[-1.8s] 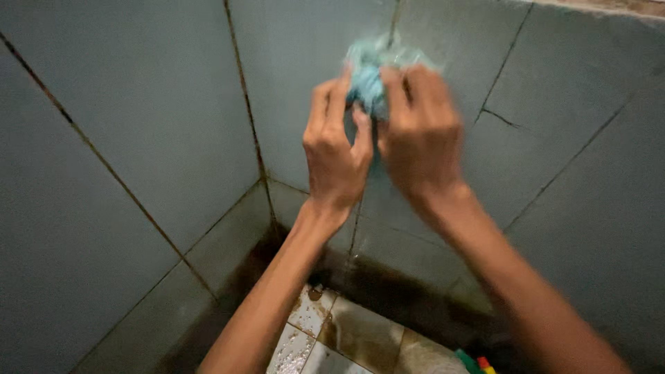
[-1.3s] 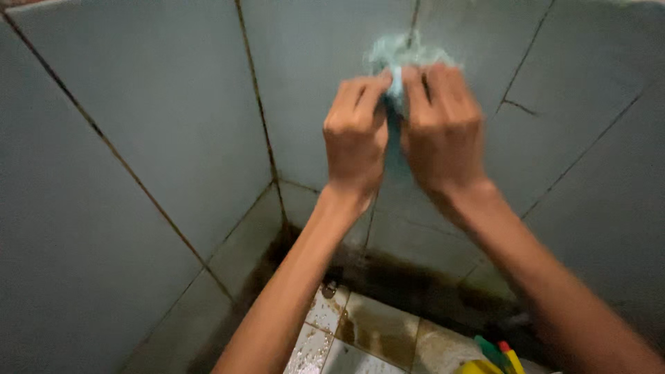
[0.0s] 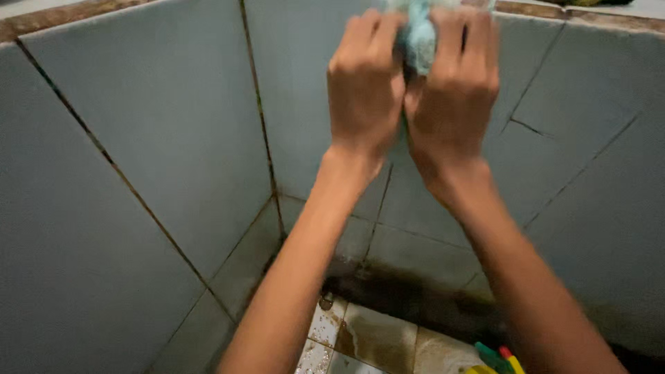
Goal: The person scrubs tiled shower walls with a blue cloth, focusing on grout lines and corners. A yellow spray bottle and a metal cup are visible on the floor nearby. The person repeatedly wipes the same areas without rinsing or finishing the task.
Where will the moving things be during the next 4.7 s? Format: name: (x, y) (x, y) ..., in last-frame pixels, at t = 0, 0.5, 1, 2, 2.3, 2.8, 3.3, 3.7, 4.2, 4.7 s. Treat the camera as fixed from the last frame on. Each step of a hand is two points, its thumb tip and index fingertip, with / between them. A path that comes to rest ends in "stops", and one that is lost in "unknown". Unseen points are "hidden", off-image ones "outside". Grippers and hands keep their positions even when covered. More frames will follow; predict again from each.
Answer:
light blue frayed cloth: (420, 35) (393, 49) (365, 187) (372, 154) (363, 209) (357, 208) (340, 198) (389, 199) (336, 189) (371, 201)
left hand: (390, 52)/(400, 29) (362, 71)/(371, 50) (348, 202)/(352, 184) (350, 178)/(356, 157) (347, 222)/(352, 208) (340, 224)/(345, 206) (321, 215)/(326, 198) (369, 212)/(377, 197) (319, 203)/(325, 188) (353, 218)/(358, 199)
right hand: (429, 62)/(434, 35) (402, 74)/(407, 50) (377, 200)/(370, 180) (391, 179)/(381, 159) (379, 226)/(370, 212) (373, 226)/(363, 210) (357, 217)/(349, 203) (408, 224)/(398, 211) (355, 210)/(349, 205) (386, 220)/(376, 209)

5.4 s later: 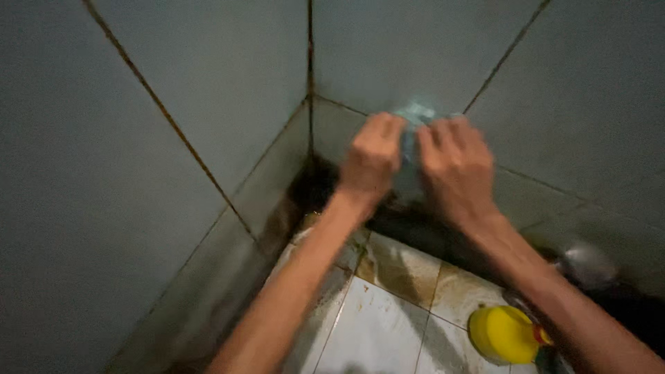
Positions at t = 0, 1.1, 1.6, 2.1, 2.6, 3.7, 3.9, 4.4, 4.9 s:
light blue frayed cloth: (415, 122) (355, 111) (337, 97) (356, 19) (332, 95) (327, 83) (375, 122) (335, 95) (331, 99)
left hand: (391, 135)/(399, 119) (354, 143)/(344, 109) (341, 152)/(326, 108) (350, 82)/(336, 33) (335, 133)/(322, 89) (330, 124)/(319, 89) (373, 153)/(366, 119) (341, 130)/(331, 94) (337, 135)/(325, 99)
right hand: (432, 145)/(427, 132) (373, 133)/(371, 116) (351, 122)/(351, 111) (382, 55)/(375, 38) (342, 122)/(342, 101) (350, 106)/(341, 86) (393, 138)/(385, 119) (353, 117)/(347, 99) (348, 122)/(344, 108)

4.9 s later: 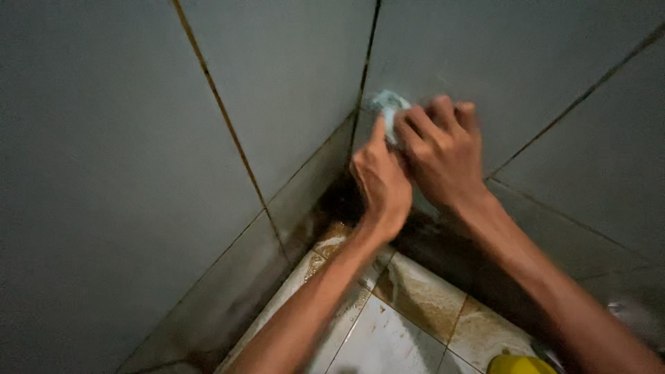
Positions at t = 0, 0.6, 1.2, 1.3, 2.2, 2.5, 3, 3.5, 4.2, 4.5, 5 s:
light blue frayed cloth: (390, 112) (385, 102) (404, 80) (403, 80) (408, 89) (404, 124) (402, 99) (391, 100) (377, 124) (398, 75) (400, 75)
left hand: (390, 146)/(382, 112) (383, 141)/(377, 96) (395, 128)/(387, 86) (392, 131)/(387, 87) (391, 126)/(393, 84) (388, 156)/(392, 121) (384, 139)/(385, 97) (375, 130)/(374, 87) (365, 149)/(367, 113) (379, 115)/(382, 72) (383, 113)/(383, 69)
right hand: (403, 135)/(402, 121) (400, 117)/(397, 103) (422, 110)/(424, 97) (425, 106)/(423, 97) (422, 113)/(423, 92) (419, 145)/(414, 125) (415, 125)/(414, 109) (404, 121)/(402, 100) (390, 141)/(386, 122) (407, 112)/(410, 89) (413, 103)/(411, 84)

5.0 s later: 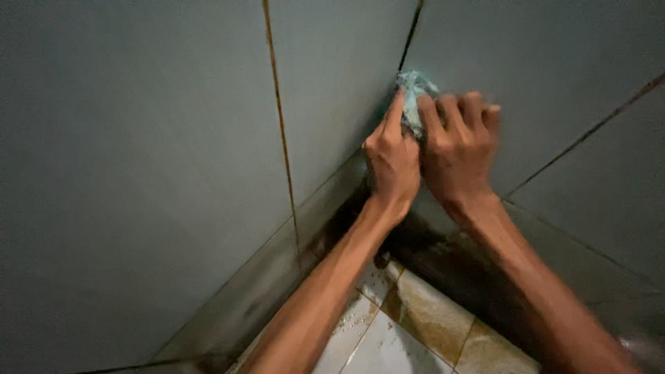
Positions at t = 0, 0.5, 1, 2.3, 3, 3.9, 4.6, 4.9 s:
light blue frayed cloth: (415, 98) (390, 138) (381, 134) (407, 130) (413, 129) (446, 139) (403, 124) (416, 117)
left hand: (397, 132)/(398, 92) (386, 168)/(384, 143) (373, 186)/(368, 148) (384, 155)/(396, 110) (384, 156)/(403, 109) (409, 166)/(418, 125) (392, 142)/(389, 110) (403, 152)/(399, 112)
right hand: (427, 124)/(426, 106) (396, 156)/(394, 139) (386, 144)/(380, 134) (419, 135)/(412, 127) (427, 129)/(418, 116) (472, 150)/(460, 135) (431, 170)/(425, 138) (446, 167)/(426, 140)

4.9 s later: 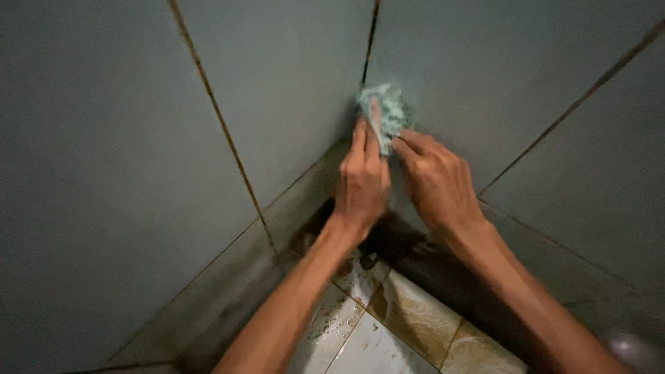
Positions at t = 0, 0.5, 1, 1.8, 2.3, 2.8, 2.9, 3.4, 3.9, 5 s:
light blue frayed cloth: (384, 114) (375, 121) (380, 112) (405, 33) outside outside outside outside outside outside
left hand: (374, 150)/(367, 109) (370, 140)/(360, 115) (374, 125)/(367, 94) (390, 76)/(403, 31) outside outside outside outside outside outside
right hand: (417, 165)/(395, 138) (414, 151)/(406, 126) (429, 136)/(427, 110) (427, 100)/(428, 50) (442, 52)/outside (447, 38)/outside (454, 19)/outside outside outside outside

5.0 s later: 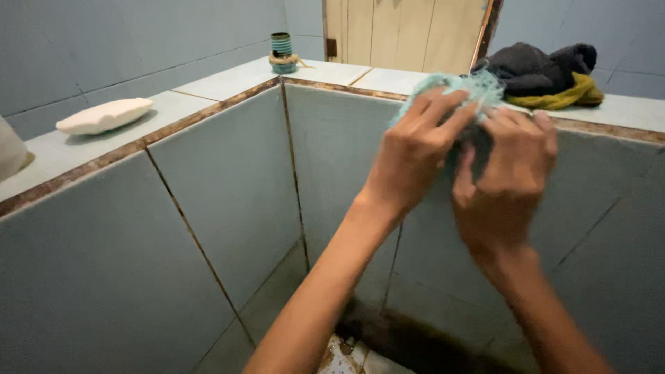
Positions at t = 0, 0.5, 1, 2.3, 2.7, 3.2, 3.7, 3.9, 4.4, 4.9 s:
light blue frayed cloth: (457, 100) (296, 78) (438, 119) (421, 123) (409, 153) (398, 209) (406, 179) (398, 234) (393, 244) (393, 226)
left hand: (440, 139)/(465, 111) (293, 108)/(298, 77) (416, 148)/(429, 111) (400, 156)/(411, 126) (397, 175)/(407, 144) (381, 227)/(395, 200) (392, 202)/(400, 176) (386, 245)/(396, 228) (376, 264)/(389, 243) (375, 247)/(384, 224)
right hand: (470, 145)/(486, 126) (319, 144)/(311, 105) (438, 157)/(442, 122) (423, 145)/(425, 122) (414, 169)/(415, 149) (406, 223)/(402, 205) (415, 191)/(413, 176) (409, 246)/(402, 233) (404, 261)/(398, 246) (406, 239)/(398, 228)

